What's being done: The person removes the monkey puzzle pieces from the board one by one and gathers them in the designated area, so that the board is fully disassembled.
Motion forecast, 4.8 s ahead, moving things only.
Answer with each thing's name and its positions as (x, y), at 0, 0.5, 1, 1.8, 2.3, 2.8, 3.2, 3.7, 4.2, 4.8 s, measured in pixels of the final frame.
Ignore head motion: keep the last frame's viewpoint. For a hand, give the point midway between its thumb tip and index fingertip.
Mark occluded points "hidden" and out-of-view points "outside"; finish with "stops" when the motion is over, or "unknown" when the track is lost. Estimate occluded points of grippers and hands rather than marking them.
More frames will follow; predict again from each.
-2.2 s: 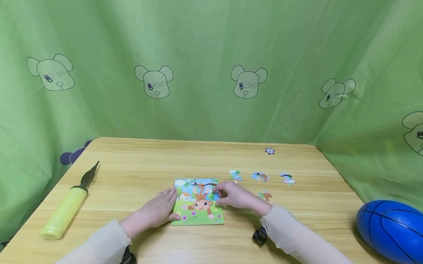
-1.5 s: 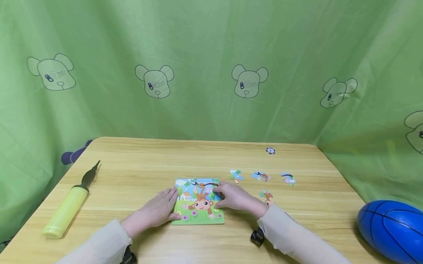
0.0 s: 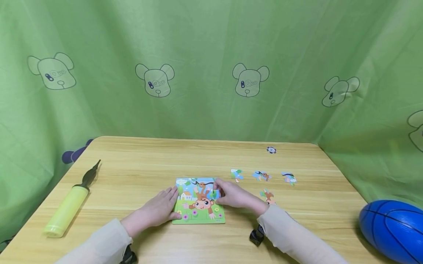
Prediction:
puzzle piece with monkey eye and tree: (211, 197) (211, 196) (210, 196) (246, 184) (285, 188) (300, 201) stops
right hand: (225, 196) (228, 200) (228, 199) (262, 183) (300, 186) (314, 194) (315, 194) (313, 193) (292, 179) (240, 186)

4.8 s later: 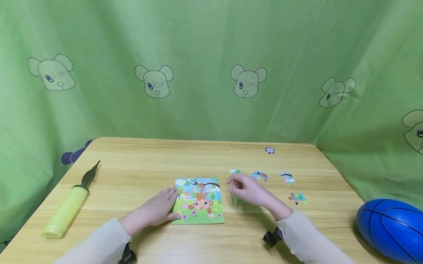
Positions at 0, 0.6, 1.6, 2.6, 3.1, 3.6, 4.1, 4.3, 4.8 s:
corner puzzle piece with yellow and pink flowers: (184, 212) (184, 212) (183, 211) (185, 210) (210, 210) (238, 221) (246, 233) stops
right hand: (238, 186) (201, 204) (195, 208) (199, 200) (223, 200) (248, 210) (256, 220) stops

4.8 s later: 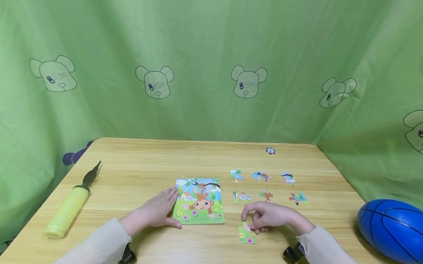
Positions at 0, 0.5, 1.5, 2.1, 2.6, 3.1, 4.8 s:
puzzle piece with monkey chin and pink flower: (198, 215) (198, 215) (198, 215) (199, 214) (199, 213) (199, 212) (275, 233)
right hand: (256, 223) (240, 210) (214, 211) (216, 213) (216, 210) (214, 205) (288, 223)

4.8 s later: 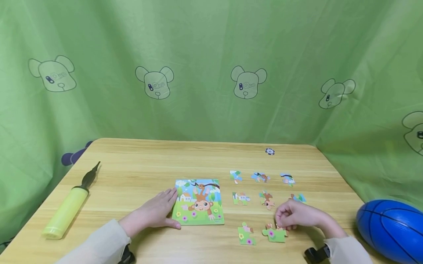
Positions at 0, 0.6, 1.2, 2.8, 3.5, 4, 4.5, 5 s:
corner puzzle piece with monkey hand: (215, 214) (215, 214) (215, 214) (215, 214) (214, 213) (214, 212) (225, 206) hidden
right hand: (288, 223) (292, 226) (282, 215) (223, 207) (224, 202) (224, 200) (235, 195) unknown

